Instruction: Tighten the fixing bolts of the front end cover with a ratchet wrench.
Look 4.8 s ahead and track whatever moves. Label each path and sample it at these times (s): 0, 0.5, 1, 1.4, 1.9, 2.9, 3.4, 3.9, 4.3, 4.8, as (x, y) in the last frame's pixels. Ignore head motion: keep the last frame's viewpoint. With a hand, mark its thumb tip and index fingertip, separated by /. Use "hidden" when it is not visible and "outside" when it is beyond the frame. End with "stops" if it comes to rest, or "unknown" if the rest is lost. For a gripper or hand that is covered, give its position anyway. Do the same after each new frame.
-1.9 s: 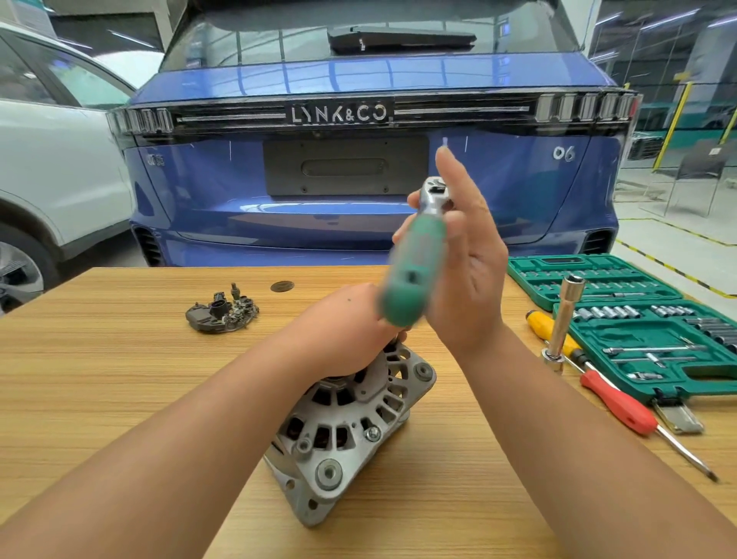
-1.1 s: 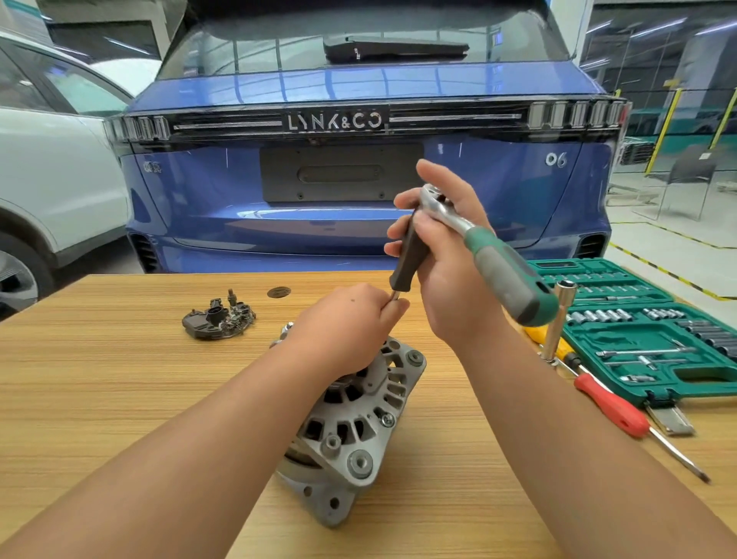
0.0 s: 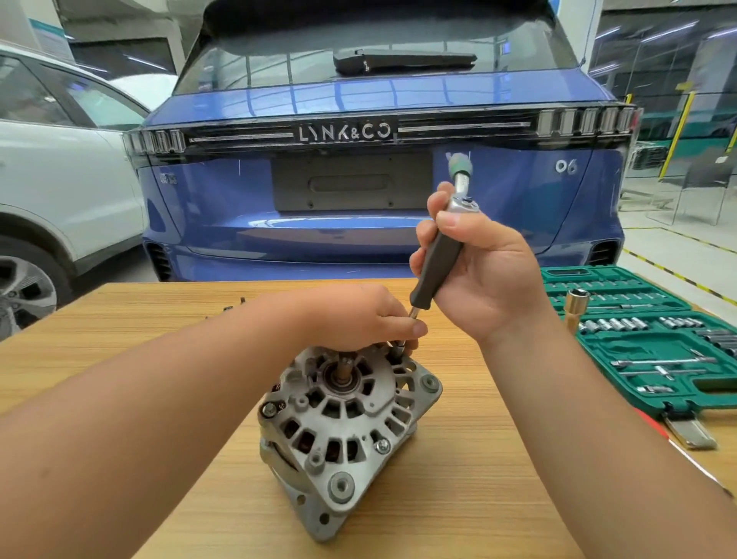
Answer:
green-handled ratchet wrench with black socket extension: (458, 213) (439, 215) (427, 218) (426, 218) (460, 217) (432, 216) (424, 214) (440, 211) (434, 218) (459, 222)
left hand: (425, 320)/(408, 352) (419, 315)/(407, 345) (417, 311)/(400, 345) (419, 302)/(407, 338) (414, 320)/(400, 345) (410, 320)/(398, 343) (409, 321)/(398, 341) (409, 319)/(395, 342) (355, 265)/(392, 301) (355, 266)/(394, 305)
right hand: (429, 226)/(436, 191) (430, 214)/(420, 162) (405, 205)/(390, 165) (449, 207)/(430, 156) (429, 204)/(430, 210) (453, 214)/(420, 170) (430, 208)/(419, 175) (413, 225)/(425, 188) (447, 208)/(415, 182) (431, 193)/(425, 206)

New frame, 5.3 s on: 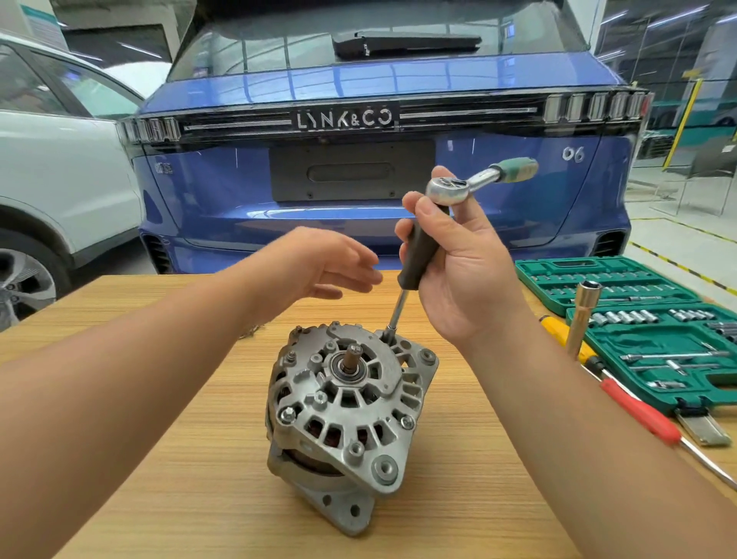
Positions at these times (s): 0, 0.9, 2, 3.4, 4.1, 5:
green-handled ratchet wrench with black socket extension: (446, 198) (446, 202) (452, 205) (437, 205) (447, 199) (431, 206)
left hand: (354, 259)/(377, 266) (306, 216)/(357, 276) (411, 315)/(395, 333) (411, 316)/(401, 336) (409, 318)/(391, 337) (412, 325)/(392, 332)
right hand: (416, 205)/(424, 179) (456, 212)/(432, 165) (424, 213)/(431, 171) (441, 208)/(421, 154) (411, 210)/(425, 182) (435, 207)/(417, 162)

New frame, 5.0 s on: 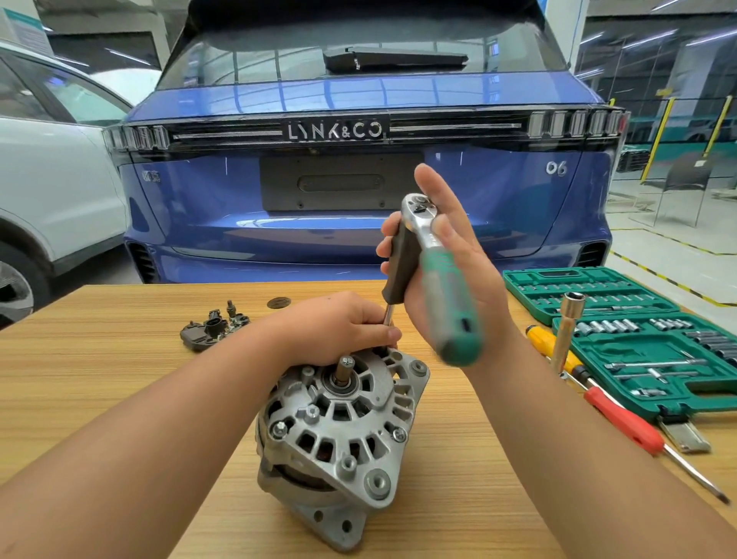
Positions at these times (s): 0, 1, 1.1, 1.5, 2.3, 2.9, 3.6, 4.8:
green-handled ratchet wrench with black socket extension: (420, 221) (426, 219) (424, 220) (445, 218) (452, 230) (475, 226) (470, 241) (500, 232)
silver alternator: (340, 432) (340, 431) (340, 432) (339, 432) (340, 433) (338, 433) (333, 406) (339, 420)
left hand: (402, 336)/(383, 343) (405, 331)/(380, 348) (402, 332)/(380, 348) (399, 332)/(376, 347) (401, 334)/(380, 350) (397, 349)/(398, 349) (341, 318)/(320, 331) (365, 322)/(351, 329)
right hand: (425, 222)/(407, 178) (441, 203)/(421, 167) (424, 195)/(427, 177) (406, 223)/(423, 182) (450, 213)/(442, 223) (471, 217)/(479, 210) (472, 229)/(460, 236) (502, 218)/(493, 229)

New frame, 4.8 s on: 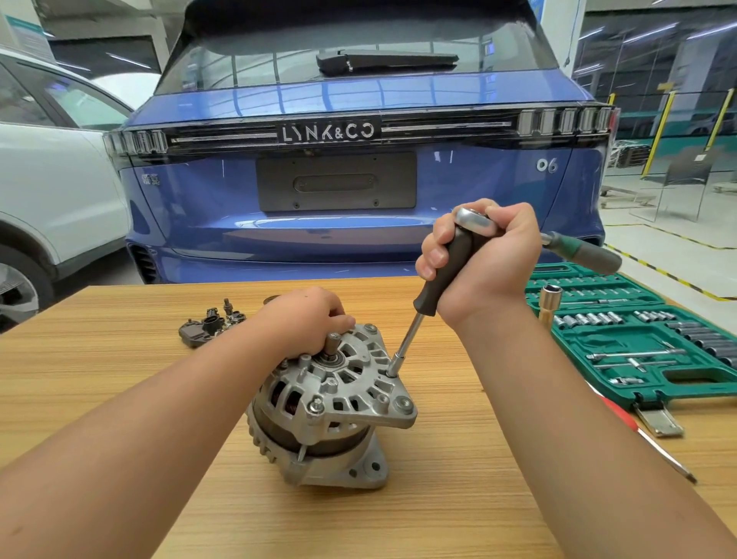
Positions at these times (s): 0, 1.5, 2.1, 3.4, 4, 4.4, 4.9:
green-handled ratchet wrench with black socket extension: (472, 227) (432, 215) (445, 218) (448, 217) (437, 220) (428, 209) (438, 217)
left hand: (353, 316)/(340, 323) (422, 340)/(410, 366) (418, 338)/(406, 365) (421, 334)/(408, 366) (417, 335)/(406, 365) stops
right hand: (475, 214)/(464, 225) (412, 193)/(399, 198) (445, 199)/(416, 195) (437, 191)/(431, 187) (422, 219)/(416, 190) (436, 189)/(420, 174) (440, 197)/(405, 201)

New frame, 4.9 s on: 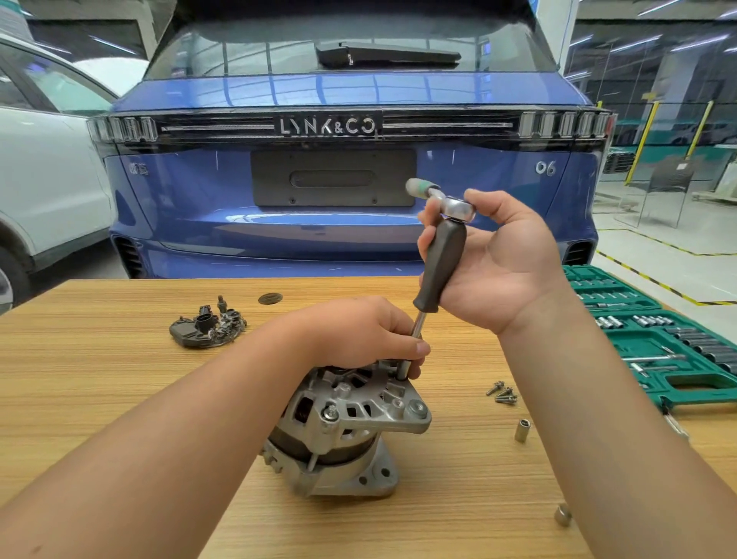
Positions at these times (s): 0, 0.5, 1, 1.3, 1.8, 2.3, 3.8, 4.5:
green-handled ratchet wrench with black socket extension: (455, 217) (438, 215) (466, 217) (453, 218) (444, 215) (467, 222) (475, 228) (456, 217)
right hand: (458, 196)/(420, 199) (436, 217)/(408, 194) (440, 182)/(446, 186) (462, 198)/(430, 208) (449, 209)/(416, 191) (444, 191)/(444, 198) (467, 202)/(435, 200) (458, 191)/(428, 200)

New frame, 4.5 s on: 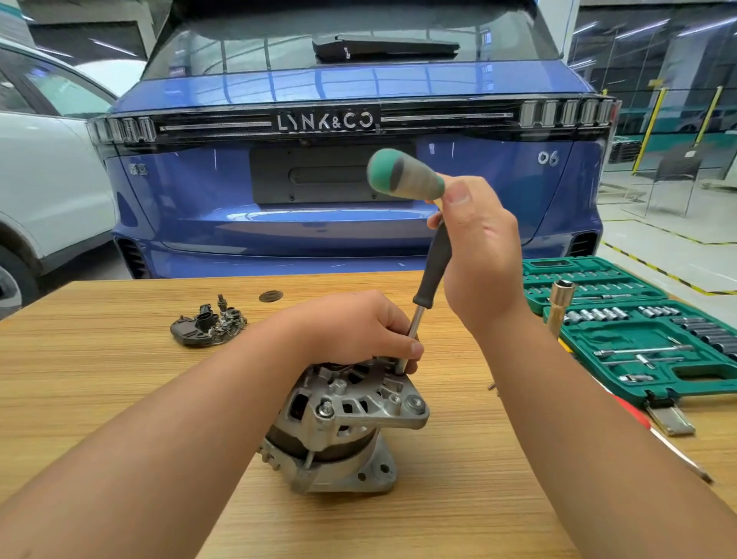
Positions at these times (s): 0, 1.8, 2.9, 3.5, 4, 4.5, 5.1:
green-handled ratchet wrench with black socket extension: (449, 207) (433, 216) (443, 212) (432, 209) (459, 221) (461, 221) (447, 215)
right hand: (452, 181)/(420, 191) (430, 189)/(411, 143) (440, 195)/(459, 196) (420, 192)/(415, 165) (444, 193)/(419, 201) (461, 200)/(458, 204) (433, 209)/(418, 191)

